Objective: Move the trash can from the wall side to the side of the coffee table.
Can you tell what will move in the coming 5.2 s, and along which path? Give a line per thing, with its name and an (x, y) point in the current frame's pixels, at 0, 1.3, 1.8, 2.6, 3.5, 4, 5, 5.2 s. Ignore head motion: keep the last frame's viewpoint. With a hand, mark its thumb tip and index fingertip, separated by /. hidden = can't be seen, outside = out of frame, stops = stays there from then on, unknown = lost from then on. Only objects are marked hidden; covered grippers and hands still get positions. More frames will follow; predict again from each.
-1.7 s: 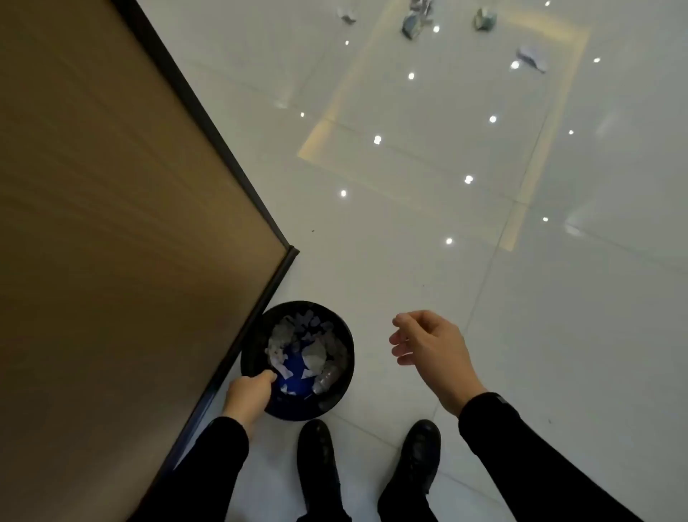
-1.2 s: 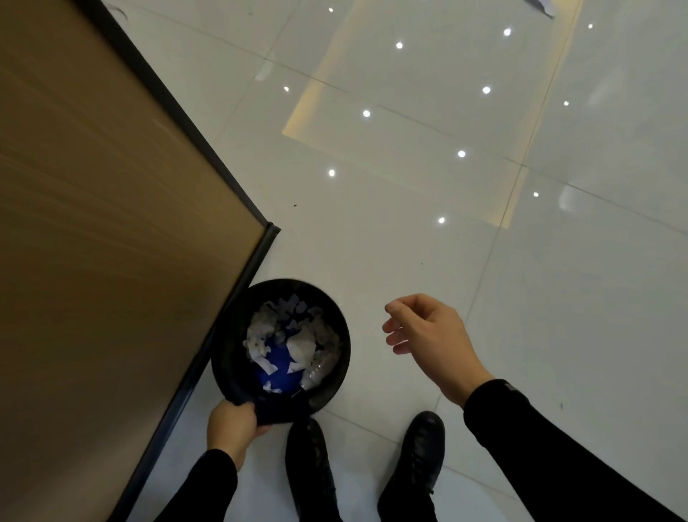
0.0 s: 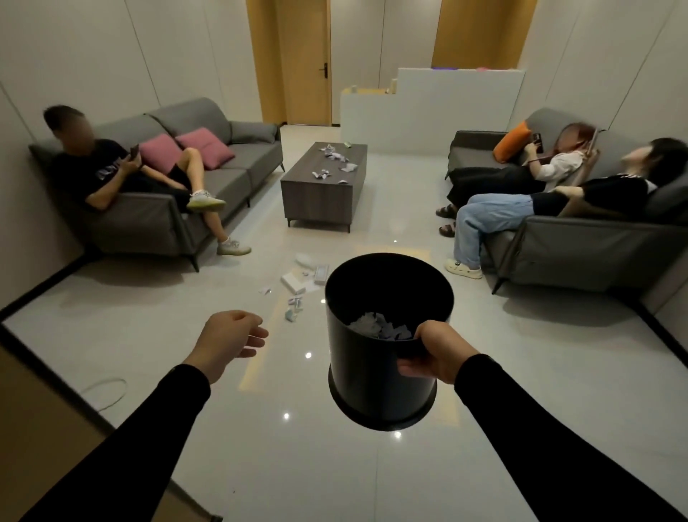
black trash can: (387, 339) (381, 175) (390, 149) (386, 130) (388, 123) (388, 135) (380, 191) (379, 193)
left hand: (255, 319)/(263, 326) (320, 156)/(326, 158) (339, 141)/(343, 141) (354, 124)/(357, 124) (366, 120)/(368, 120) (368, 132)/(370, 132) (370, 184)/(371, 185) (368, 185)/(368, 186)
right hand: (418, 341)/(405, 336) (398, 175)/(395, 177) (401, 150)/(402, 152) (397, 131)/(396, 132) (395, 124)/(393, 125) (393, 136)/(392, 139) (387, 191)/(387, 194) (386, 193)/(385, 195)

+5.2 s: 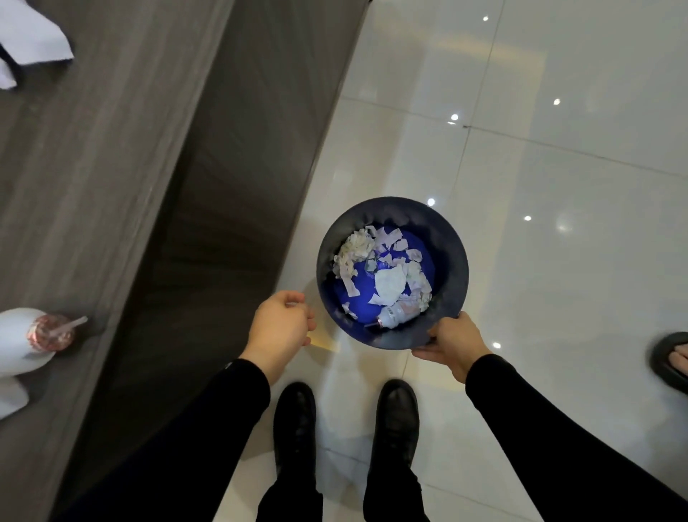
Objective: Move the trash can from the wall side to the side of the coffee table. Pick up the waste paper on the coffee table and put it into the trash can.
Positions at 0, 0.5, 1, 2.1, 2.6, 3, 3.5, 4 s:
black trash can: (392, 273) (366, 269) stops
small white glue bottle: (30, 338) (30, 338) (30, 338) outside outside outside (255, 300) (440, 317)
small white and black package: (11, 396) (11, 396) (11, 396) outside outside outside (189, 230) (400, 275)
small folded white paper scrap: outside outside outside outside outside outside outside (324, 221)
creased white paper piece: outside outside outside outside outside outside outside (345, 282)
small pointed white paper scrap: outside outside outside outside outside outside (246, 176) (482, 243)
left hand: (301, 307)/(307, 294) (244, 274)/(255, 264) outside outside outside outside outside/(13, 206) (327, 236)/(327, 239)
right hand: (425, 329)/(421, 314) (389, 184)/(389, 174) outside outside outside outside (203, 178)/(232, 162) (430, 229)/(453, 228)

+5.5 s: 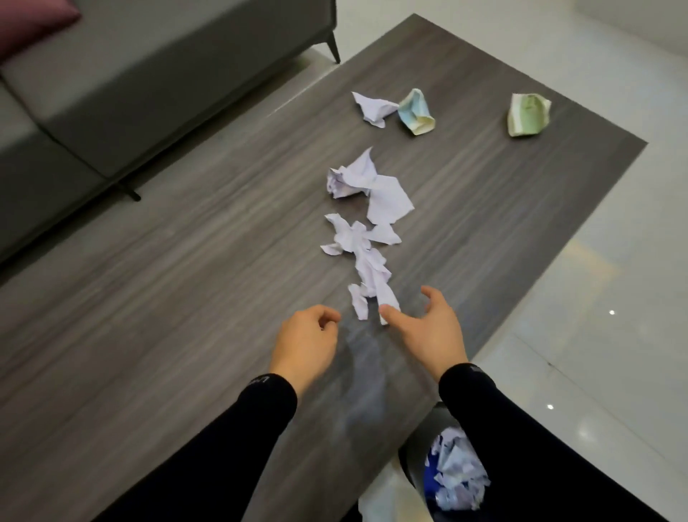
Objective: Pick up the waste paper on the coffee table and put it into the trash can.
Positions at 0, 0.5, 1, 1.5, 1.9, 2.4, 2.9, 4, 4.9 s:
bunch of torn white paper strips: (368, 264) (366, 271) (400, 271) (439, 280) (571, 397) (512, 499) (532, 476) hidden hidden
small triangular white paper scrap: (384, 235) (384, 235) (384, 235) (384, 235) (384, 235) (384, 235) (384, 235) (361, 278) (364, 205)
left hand: (329, 325)/(341, 321) (306, 277)/(311, 269) (380, 276)/(380, 268) (432, 292)/(439, 290) (554, 408)/(567, 412) (508, 513)/(512, 495) (523, 429)/(526, 426) (352, 271)/(350, 276) (351, 200)/(354, 202)
right hand: (380, 305)/(418, 286) (379, 298)/(385, 302) (400, 296)/(412, 277) (433, 294)/(429, 275) (559, 419)/(559, 387) outside/(509, 503) (561, 486)/(550, 453) (402, 260)/(396, 247) (391, 223)/(399, 195)

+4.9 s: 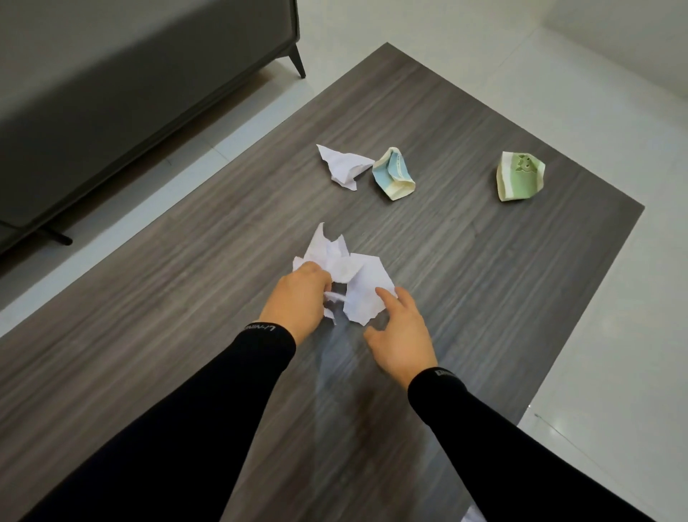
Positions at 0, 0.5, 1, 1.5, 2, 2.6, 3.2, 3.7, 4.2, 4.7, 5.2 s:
large crumpled white paper: (326, 256) (303, 262) (373, 288) (401, 284) (467, 292) (681, 463) (617, 458) (638, 396) hidden hidden hidden
flat white paper piece: (368, 287) (375, 288) (391, 269) (425, 263) (489, 285) (682, 469) hidden hidden hidden hidden hidden
pointed crumpled white paper: (344, 166) (344, 166) (344, 166) (344, 166) (344, 166) (344, 166) (344, 166) (344, 166) (344, 166) (355, 162) (500, 203)
crushed blue paper cup: (393, 174) (393, 174) (393, 174) (393, 174) (393, 174) (393, 174) (393, 174) (393, 174) (393, 174) (402, 185) (522, 215)
crushed green paper cup: (519, 176) (519, 176) (519, 176) (519, 176) (519, 176) (519, 176) (519, 176) (519, 176) (519, 176) (465, 173) (547, 213)
left hand: (318, 294)/(322, 294) (276, 263)/(285, 255) (352, 285)/(363, 275) (331, 271)/(317, 243) (429, 295)/(438, 299) (638, 438)/(629, 435) (576, 433)/(570, 419) (593, 292)/(596, 292) (419, 169)/(391, 124) (407, 177)/(391, 170) (521, 207)/(516, 195)
right hand: (368, 326)/(376, 284) (372, 302)/(378, 275) (363, 259)/(354, 274) (397, 277)/(405, 261) (460, 284)/(459, 277) (664, 457)/(644, 443) (617, 461)/(614, 462) (615, 296)/(609, 282) (487, 190)/(516, 137) (464, 189)/(476, 157) (553, 220)/(551, 220)

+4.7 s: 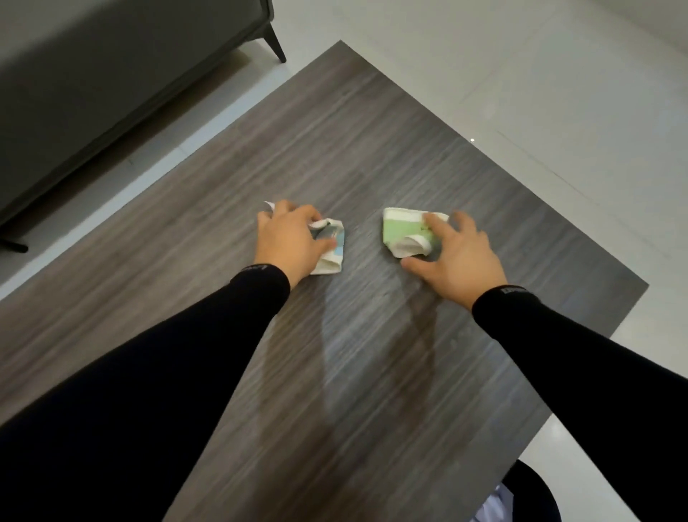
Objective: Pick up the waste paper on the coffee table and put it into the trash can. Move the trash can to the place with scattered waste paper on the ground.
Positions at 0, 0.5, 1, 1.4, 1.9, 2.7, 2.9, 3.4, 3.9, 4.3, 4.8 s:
black trash can: (516, 497) (516, 497) (516, 497) (516, 497) outside hidden hidden hidden outside outside outside
pointed crumpled white paper: (275, 210) (434, 290) (560, 517) (486, 505) hidden hidden hidden hidden hidden hidden hidden
crushed blue paper cup: (328, 246) (456, 320) outside outside outside hidden hidden hidden hidden outside outside
crushed green paper cup: (411, 231) (505, 302) outside outside outside hidden hidden hidden hidden outside outside
left hand: (334, 236)/(319, 223) (461, 306)/(455, 289) outside outside/(490, 504) (510, 505)/(505, 488) unknown
right hand: (403, 257)/(428, 210) (505, 322)/(506, 315) outside outside outside unknown

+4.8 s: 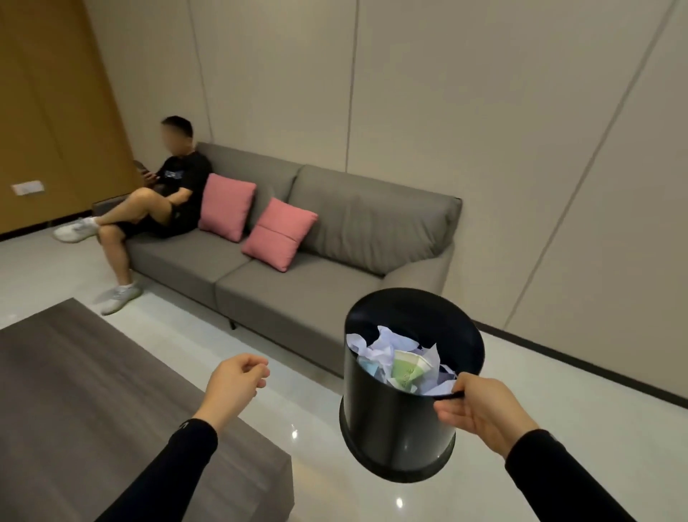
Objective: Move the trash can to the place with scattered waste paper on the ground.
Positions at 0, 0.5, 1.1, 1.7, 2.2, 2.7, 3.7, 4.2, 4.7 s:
black trash can: (409, 382) (363, 284) (263, 256) (181, 218) (129, 188) (57, 186) outside outside outside
crushed blue paper cup: (371, 366) (332, 285) hidden hidden hidden (35, 195) outside outside outside
crushed green paper cup: (410, 368) (359, 275) (258, 247) (176, 212) (125, 185) (51, 183) outside outside outside
left hand: (260, 369)/(268, 365) (268, 314)/(273, 309) (187, 296)/(189, 290) (111, 241)/(114, 236) (63, 213)/(65, 210) outside outside outside outside
right hand: (454, 387)/(439, 388) (386, 272)/(379, 275) (281, 243)/(276, 246) (196, 211)/(192, 213) (141, 188)/(139, 185) (71, 182)/(67, 187) outside outside outside

